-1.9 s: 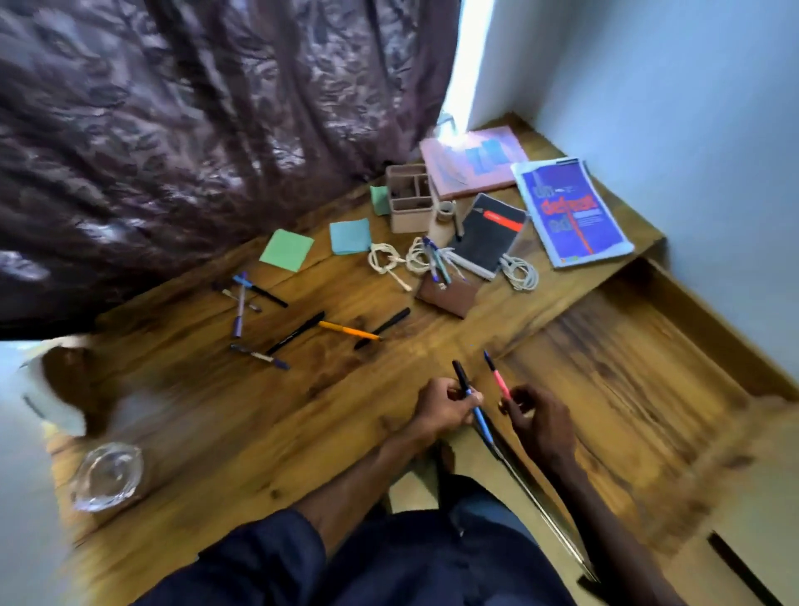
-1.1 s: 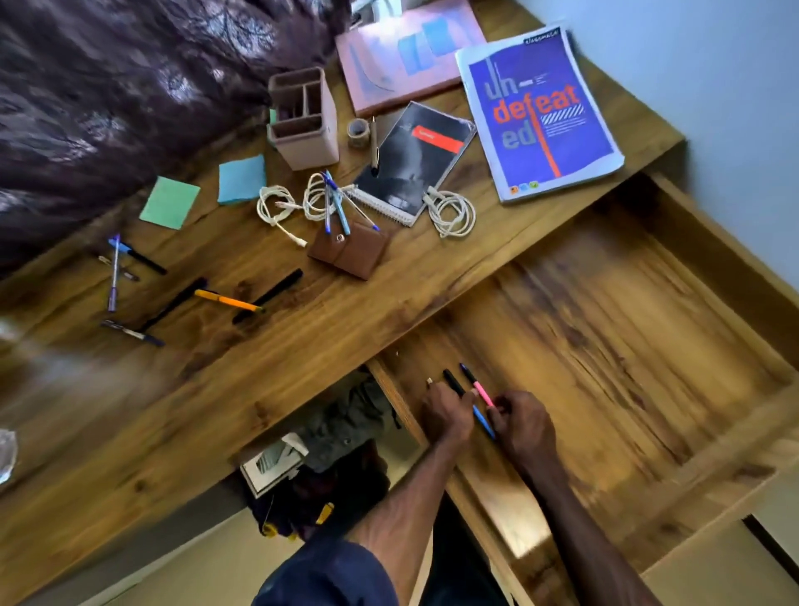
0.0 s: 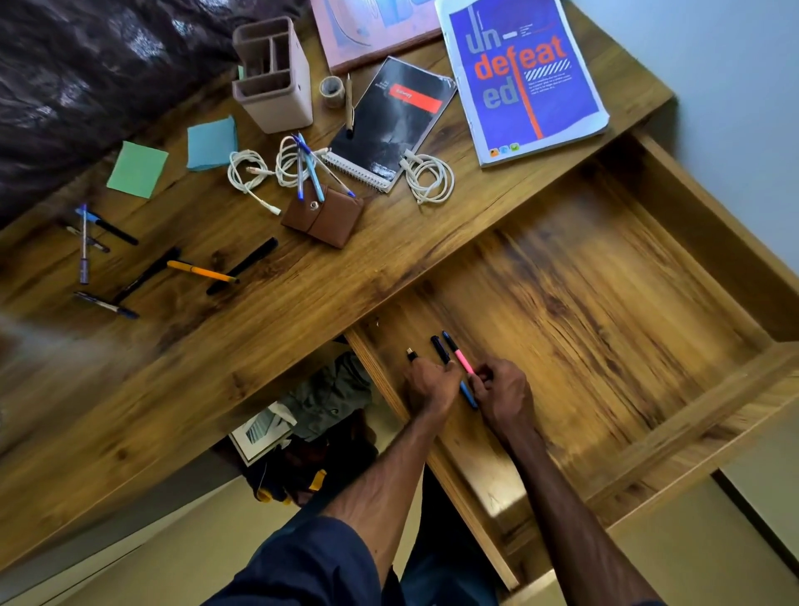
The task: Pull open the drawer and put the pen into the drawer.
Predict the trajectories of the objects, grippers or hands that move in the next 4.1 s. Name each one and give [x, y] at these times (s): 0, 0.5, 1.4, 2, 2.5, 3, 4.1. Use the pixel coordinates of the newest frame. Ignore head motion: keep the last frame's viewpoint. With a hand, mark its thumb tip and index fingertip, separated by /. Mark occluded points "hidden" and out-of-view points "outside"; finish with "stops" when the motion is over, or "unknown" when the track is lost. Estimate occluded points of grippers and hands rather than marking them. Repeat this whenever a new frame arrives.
orange pen: [202, 271] [202, 271] [202, 271] [202, 271] [203, 259] [278, 266] [475, 361]
black pen: [243, 265] [243, 265] [243, 265] [236, 273] [250, 267] [331, 269] [504, 353]
left hand: [455, 368]/[449, 375] [452, 365]/[443, 375] [301, 323]/[306, 330] [158, 284]/[162, 284] [182, 265]/[190, 257] [273, 272]/[272, 260] [486, 353]/[465, 355]
right hand: [472, 379]/[475, 375] [473, 379]/[476, 376] [336, 297]/[340, 296] [229, 282]/[227, 268] [254, 271]/[246, 268] [319, 271]/[332, 255] [504, 362]/[508, 356]

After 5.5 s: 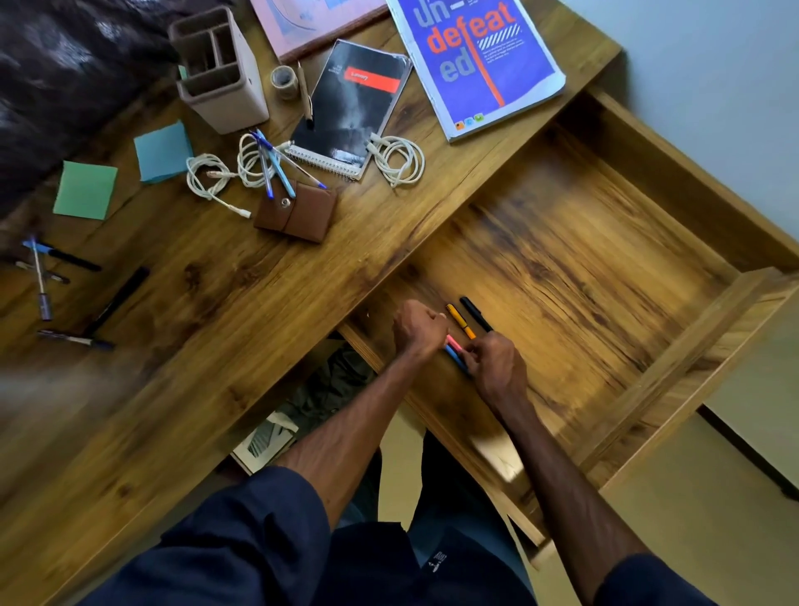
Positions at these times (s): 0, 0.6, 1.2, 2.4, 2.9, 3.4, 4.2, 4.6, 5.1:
clear pen with dark blue cap: [77, 339] [77, 339] [77, 339] [80, 340] [103, 328] [262, 285] [512, 410] [498, 414] [499, 412]
glossy black pen: [117, 301] [117, 301] [117, 301] [120, 303] [157, 276] [290, 267] [529, 395] [516, 401] [515, 402]
left hand: [439, 319]/[437, 322] [434, 324]/[430, 324] [419, 304]/[416, 303] [55, 357]/[40, 333] [78, 336]/[79, 328] [243, 293]/[241, 286] [520, 416]/[509, 419] [511, 416]/[495, 419] [509, 417]/[486, 413]
right hand: [464, 354]/[466, 350] [469, 350]/[471, 349] [430, 311]/[433, 309] [111, 298]/[115, 282] [158, 292]/[151, 280] [285, 268]/[271, 257] [526, 400]/[522, 388] [511, 403]/[517, 399] [512, 405]/[516, 399]

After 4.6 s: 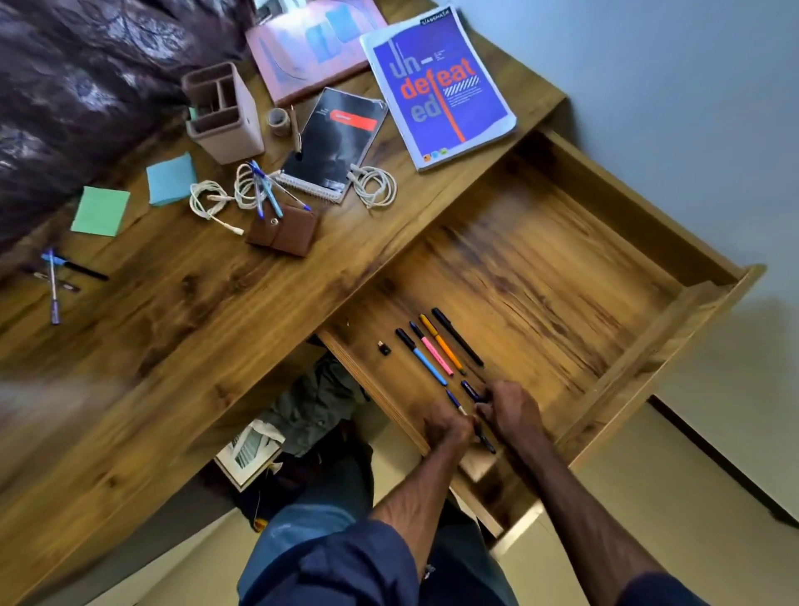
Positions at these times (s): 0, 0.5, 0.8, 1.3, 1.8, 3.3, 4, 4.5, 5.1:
clear pen with purple cap: [54, 287] [54, 287] [54, 287] [54, 287] [54, 287] [54, 287] [54, 287] [50, 280] [34, 284]
left hand: [480, 420]/[465, 423] [477, 421]/[457, 418] [483, 422]/[459, 418] [483, 414]/[462, 422] [478, 416]/[452, 411] [390, 355]/[393, 363] [113, 298]/[119, 296] [29, 301]/[21, 299] outside
right hand: [477, 406]/[482, 402] [478, 408]/[482, 402] [478, 408]/[482, 405] [480, 409]/[484, 402] [480, 410]/[482, 404] [400, 350]/[404, 350] [143, 283]/[142, 277] [65, 274]/[77, 266] [95, 264]/[102, 273]

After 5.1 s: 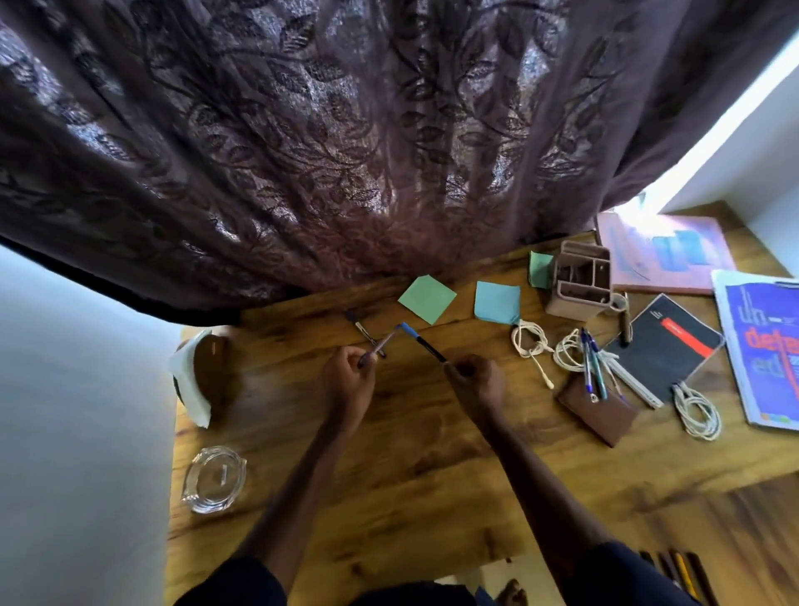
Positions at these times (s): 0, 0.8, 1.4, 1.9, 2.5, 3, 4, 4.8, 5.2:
clear pen with purple cap: [378, 346] [658, 499] outside outside outside outside outside outside hidden
black pen with blue cap: [428, 347] [646, 485] outside outside outside stops
left hand: [370, 353]/[363, 355] [656, 457]/[643, 459] outside outside outside outside outside [615, 444]/[613, 447] [525, 402]/[534, 404]
right hand: [447, 364]/[450, 376] [692, 555]/[687, 554] outside outside outside outside outside [657, 470]/[658, 471] [626, 405]/[621, 402]

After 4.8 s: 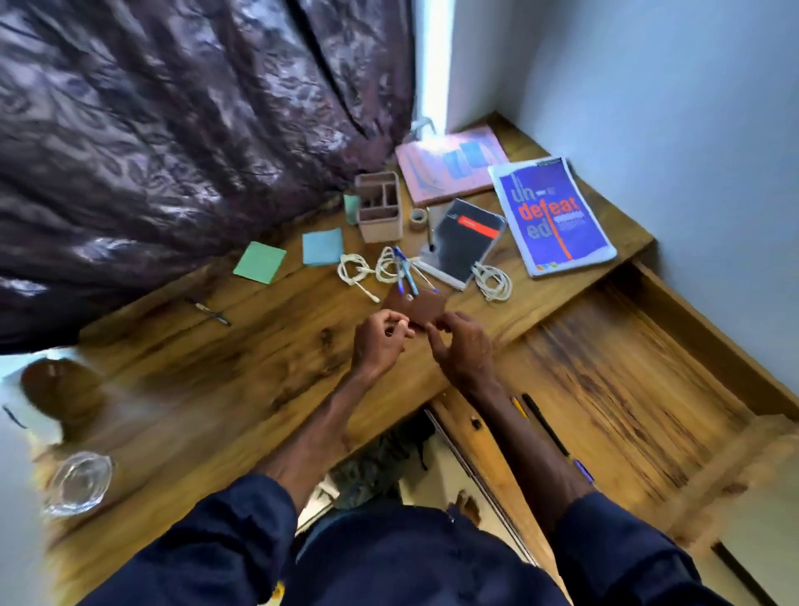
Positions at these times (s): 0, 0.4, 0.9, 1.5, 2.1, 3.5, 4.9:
light blue pen: [409, 275] [409, 275] [406, 270] [392, 284] [493, 348] [552, 418] [550, 416]
clear ballpoint with blue cap: [398, 272] [398, 272] [397, 271] [393, 290] [475, 352] [528, 410] [610, 483]
left hand: [402, 320]/[405, 324] [344, 317]/[350, 316] [395, 266]/[389, 277] [393, 300]/[395, 305] [487, 368]/[487, 367] [537, 419]/[535, 427] [549, 452]/[555, 456]
right hand: [431, 327]/[437, 328] [420, 290]/[419, 290] [405, 281]/[410, 286] [399, 306]/[394, 298] [508, 380]/[502, 371] [574, 426]/[580, 424] [607, 476]/[611, 467]

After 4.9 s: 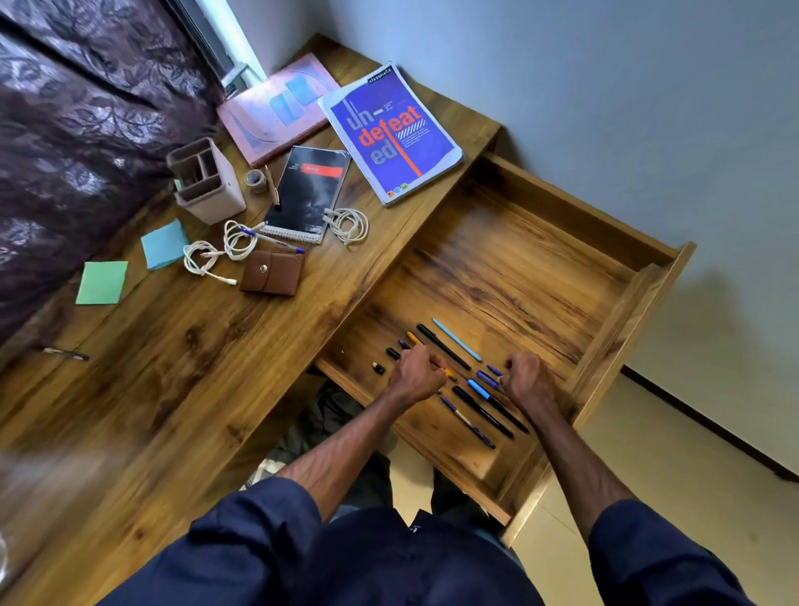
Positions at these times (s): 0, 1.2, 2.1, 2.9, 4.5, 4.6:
clear ballpoint with blue cap: [273, 241] [272, 233] [280, 207] [371, 252] [477, 335] [477, 335]
slim beige and black pen: [272, 189] [272, 189] [266, 198] [324, 204] [505, 326] [513, 349]
left hand: [437, 375]/[443, 376] [203, 316]/[205, 317] [246, 199]/[252, 199] [315, 218]/[312, 232] [502, 356]/[495, 355] [488, 361]/[487, 359]
right hand: [502, 377]/[506, 367] [260, 245]/[272, 243] [275, 215]/[280, 220] [365, 253]/[370, 252] [507, 337]/[511, 329] [515, 353]/[517, 346]

